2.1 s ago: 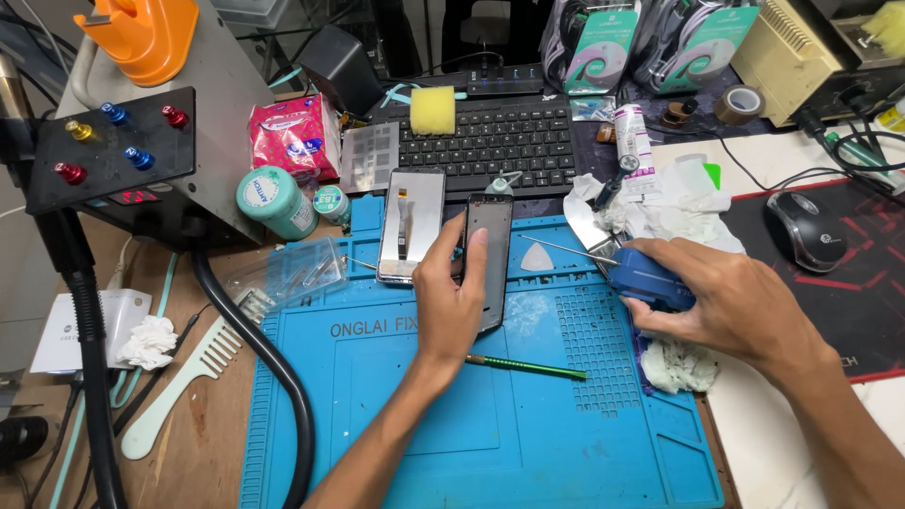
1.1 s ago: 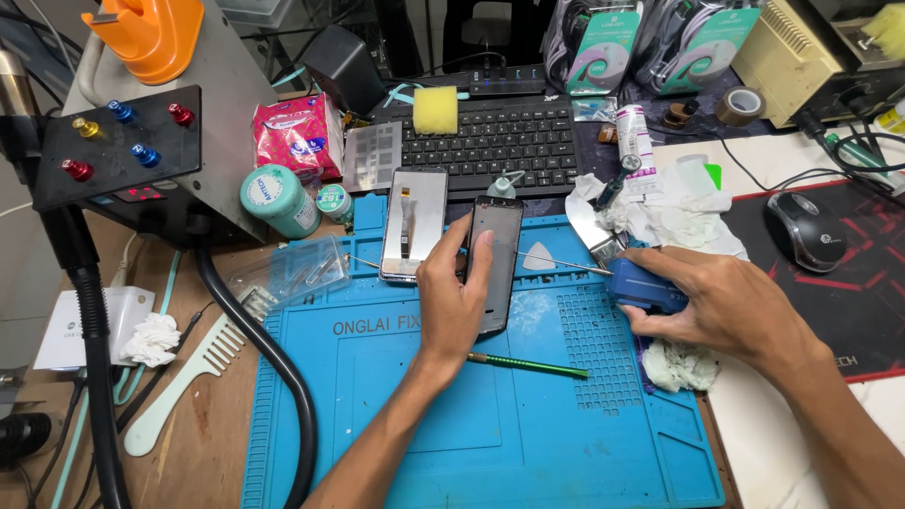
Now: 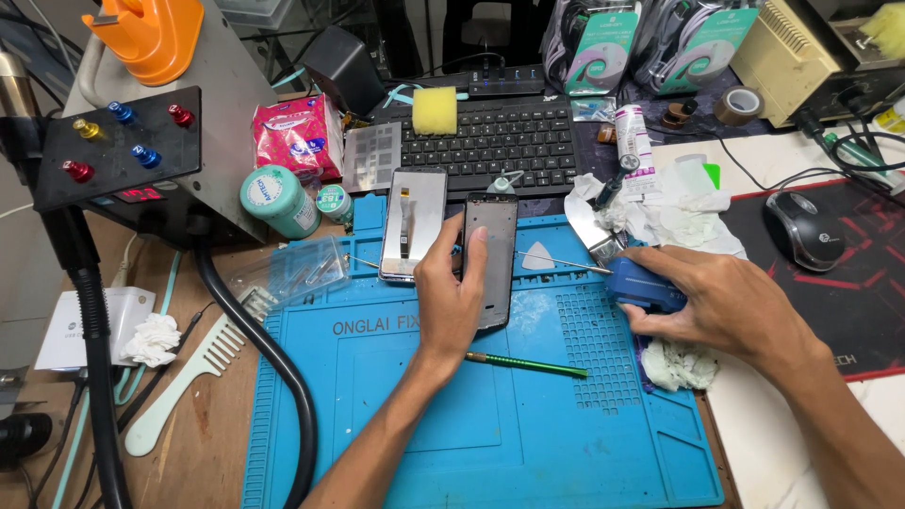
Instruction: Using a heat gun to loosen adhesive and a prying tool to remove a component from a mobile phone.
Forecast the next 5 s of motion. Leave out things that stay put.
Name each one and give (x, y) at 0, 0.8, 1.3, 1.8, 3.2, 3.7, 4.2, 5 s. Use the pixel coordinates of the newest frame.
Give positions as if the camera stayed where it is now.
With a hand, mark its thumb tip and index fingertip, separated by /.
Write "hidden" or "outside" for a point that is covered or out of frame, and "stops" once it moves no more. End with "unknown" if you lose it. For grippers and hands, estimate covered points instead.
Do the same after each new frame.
black phone with exposed silver frame: (489, 264) (500, 268) (500, 267) (498, 267) (494, 265) (493, 266) (512, 283) (507, 287)
left hand: (480, 231)/(489, 216) (491, 236)/(498, 216) (492, 239)/(494, 213) (488, 237)/(493, 215) (485, 235)/(492, 218) (484, 235)/(495, 225) (505, 253)/(493, 219) (508, 253)/(510, 254)

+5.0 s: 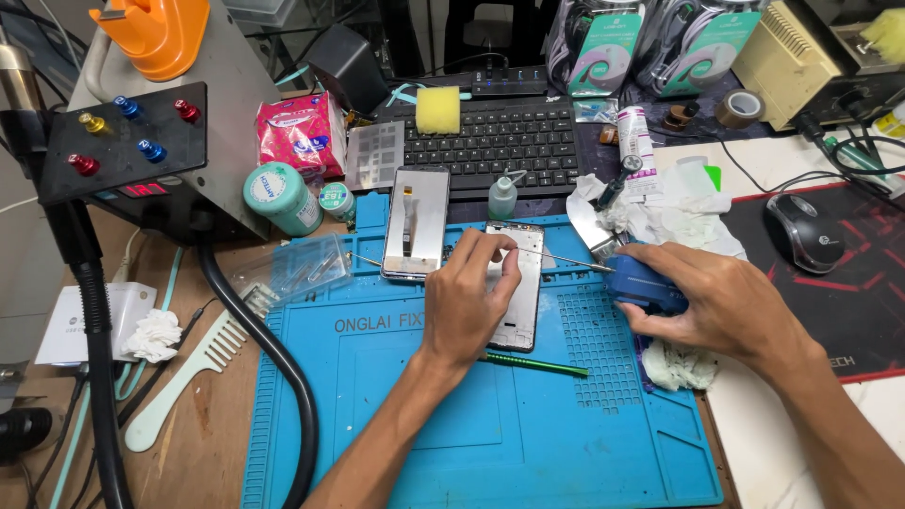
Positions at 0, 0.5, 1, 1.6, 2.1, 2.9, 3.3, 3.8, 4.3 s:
blue electric glue remover tool: (646, 286) (643, 289) (653, 296) (648, 306) (659, 285) (658, 285) (663, 282) (733, 235) (736, 259)
left hand: (511, 253)/(513, 253) (502, 260)/(505, 260) (516, 272)/(516, 272) (509, 289)/(511, 294) (466, 243)/(465, 245) (448, 248)/(458, 232) (461, 242)/(451, 244) (432, 239)/(451, 229) (554, 282)/(516, 286)
right hand: (626, 310)/(623, 252) (622, 312)/(615, 255) (629, 322)/(618, 267) (628, 335)/(614, 276) (637, 315)/(629, 256) (635, 313)/(626, 256) (641, 308)/(634, 250) (697, 250)/(723, 195) (695, 239)/(741, 213)

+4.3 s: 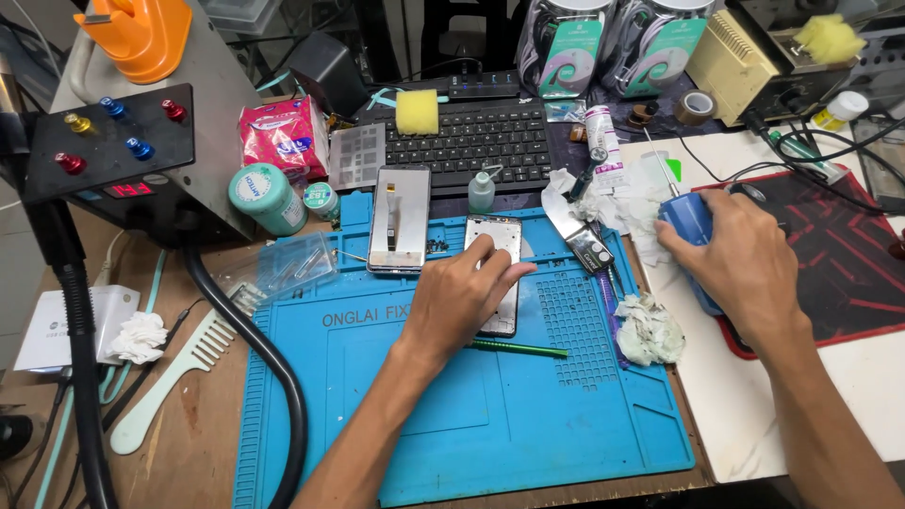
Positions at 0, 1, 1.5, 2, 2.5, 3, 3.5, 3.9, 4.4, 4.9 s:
black hot air gun with hose: (50, 215) (50, 215) (50, 215) outside (79, 174) (225, 253) (301, 235) (354, 212) (426, 194) (450, 202)
left hand: (532, 269)/(496, 274) (244, 266)/(279, 314) (56, 270)/(119, 249) (33, 253)/(67, 231) outside/(41, 218) (136, 264)/(208, 210) (307, 228)/(278, 208) (355, 203)/(359, 186) (415, 120)/(418, 185) (475, 145)/(476, 220)
right hand: (659, 226)/(700, 201) (340, 328)/(330, 324) (283, 370)/(281, 363) (309, 382)/(303, 370) (362, 414)/(378, 398) (507, 299)/(531, 304) (537, 268)/(542, 278) (527, 248)/(525, 253) (565, 244)/(560, 235) (522, 321)/(524, 318)

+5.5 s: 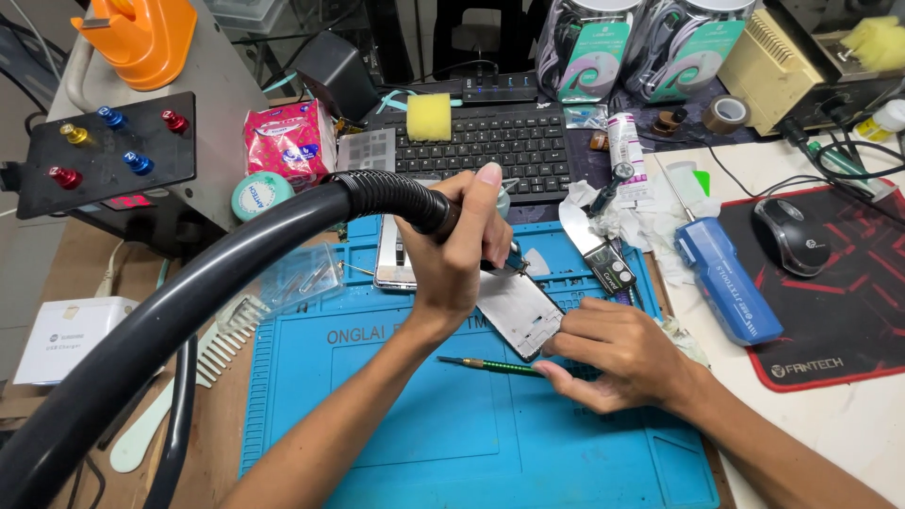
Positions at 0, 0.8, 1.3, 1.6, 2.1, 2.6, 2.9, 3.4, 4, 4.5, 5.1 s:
black hot air gun with hose: (470, 233) (474, 239) (461, 240) (463, 240) (462, 240) (460, 238) (457, 238) (445, 233) (433, 228) (459, 239) (460, 239)
left hand: (495, 169)/(494, 246) (504, 172)/(499, 253) (481, 179)/(474, 256) (479, 185)/(474, 254) (469, 180)/(468, 251) (467, 180)/(468, 250) (465, 182)/(466, 250) (456, 177)/(459, 243) (442, 170)/(450, 236) (468, 181)/(468, 252) (468, 178)/(476, 251)
right hand: (540, 367)/(542, 358) (542, 367)/(542, 357) (535, 371)/(558, 365) (533, 374)/(552, 365) (534, 375)/(552, 367) (533, 377)/(549, 368) (533, 377)/(552, 369) (531, 378)/(550, 369) (533, 378)/(550, 368) (535, 375)/(553, 369) (564, 334)/(585, 323)

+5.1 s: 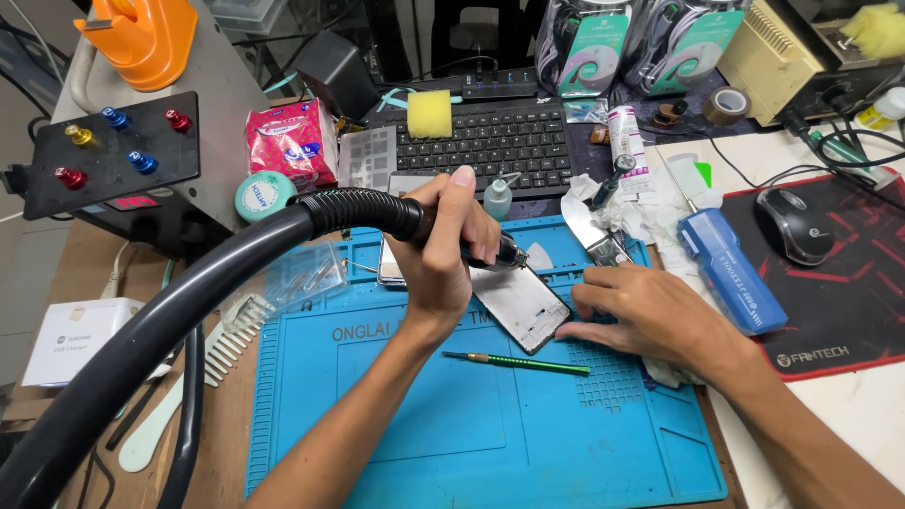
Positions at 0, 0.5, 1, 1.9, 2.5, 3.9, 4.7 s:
left hand: (468, 170)/(477, 243) (460, 168)/(469, 239) (461, 169)/(470, 238) (488, 186)/(490, 255) (482, 179)/(487, 250) (462, 168)/(471, 239) (487, 183)/(489, 252)
right hand: (566, 327)/(587, 316) (553, 335)/(579, 324) (540, 350)/(568, 338) (642, 217)/(625, 219) (617, 226)/(616, 222) (612, 229)/(612, 225) (610, 231)/(610, 227)

